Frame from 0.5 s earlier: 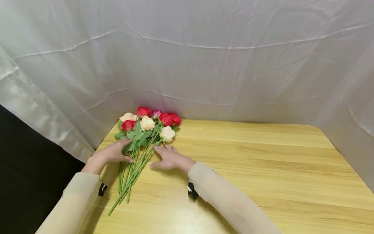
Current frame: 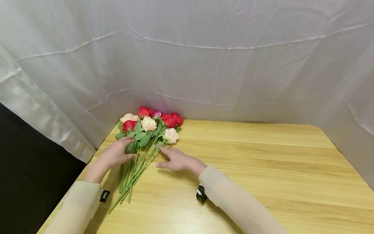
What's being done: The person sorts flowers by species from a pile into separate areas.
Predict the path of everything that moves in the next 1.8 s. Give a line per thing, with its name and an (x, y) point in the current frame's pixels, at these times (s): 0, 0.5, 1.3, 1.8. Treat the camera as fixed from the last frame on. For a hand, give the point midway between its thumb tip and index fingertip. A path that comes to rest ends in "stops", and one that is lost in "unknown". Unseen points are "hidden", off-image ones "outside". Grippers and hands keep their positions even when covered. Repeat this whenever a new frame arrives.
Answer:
left hand: (138, 147) (150, 148) (158, 158) (160, 158)
right hand: (158, 154) (165, 153) (170, 160) (171, 160)

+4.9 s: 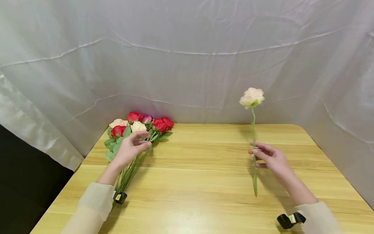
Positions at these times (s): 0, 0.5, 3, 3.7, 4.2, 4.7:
cream rose with bare stem: (254, 136) (283, 149) hidden (308, 161) stops
red rose with round leaves: (143, 147) (143, 147) (144, 146) (152, 141) (170, 135) (186, 134)
left hand: (151, 138) (143, 145) (144, 149) (154, 138) (170, 132) (188, 131)
right hand: (253, 147) (281, 158) unknown

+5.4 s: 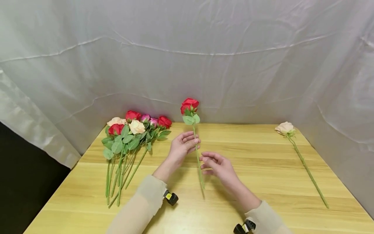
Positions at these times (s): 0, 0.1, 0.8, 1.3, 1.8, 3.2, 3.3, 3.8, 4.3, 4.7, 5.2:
red rose with round leaves: (196, 142) (197, 143) (200, 145) (203, 144) (222, 138) (264, 145) (264, 146) (257, 151) stops
left hand: (197, 136) (199, 138) (201, 139) (202, 138) (187, 135) (143, 142) (143, 143) (144, 147) (148, 153) stops
right hand: (204, 157) (202, 158) (202, 161) (205, 159) (223, 155) (267, 159) (266, 159) (263, 165) stops

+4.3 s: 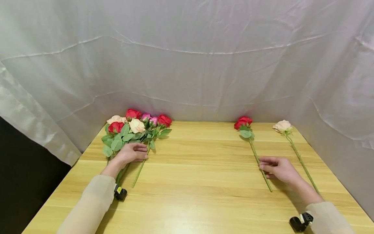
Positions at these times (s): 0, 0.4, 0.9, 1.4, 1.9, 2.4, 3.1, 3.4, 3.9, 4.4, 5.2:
red rose with pointed leaves: (150, 147) (149, 147) (150, 146) (150, 144) (160, 139) (180, 136) (199, 136) (202, 137) (202, 136) (209, 133) (242, 135)
left hand: (149, 150) (148, 151) (149, 151) (149, 148) (161, 144) (183, 142) (202, 142) (204, 143) (204, 143) (201, 140) (163, 137)
right hand: (261, 163) (260, 163) (260, 163) (262, 155) (250, 146) (226, 150) (209, 165) (208, 168) (209, 168) (216, 166) (249, 164)

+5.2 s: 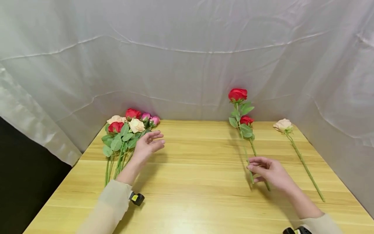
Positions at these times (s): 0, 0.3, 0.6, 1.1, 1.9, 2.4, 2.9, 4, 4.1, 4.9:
red rose with pointed leaves: (242, 135) (250, 136) (251, 139) (246, 147) (242, 151) stops
cream rose with leafy stem: (125, 155) (125, 155) (125, 155) (125, 155) (125, 155) (125, 155) (125, 152) (162, 138) (169, 139) (205, 141)
left hand: (163, 137) (148, 137) (133, 138) (125, 145) (122, 151) (122, 152) (124, 148) (163, 137) (169, 137) (205, 139)
right hand: (249, 163) (257, 164) (258, 168) (259, 173) (258, 173) (257, 173) (259, 170) (238, 149) (233, 150) (211, 162)

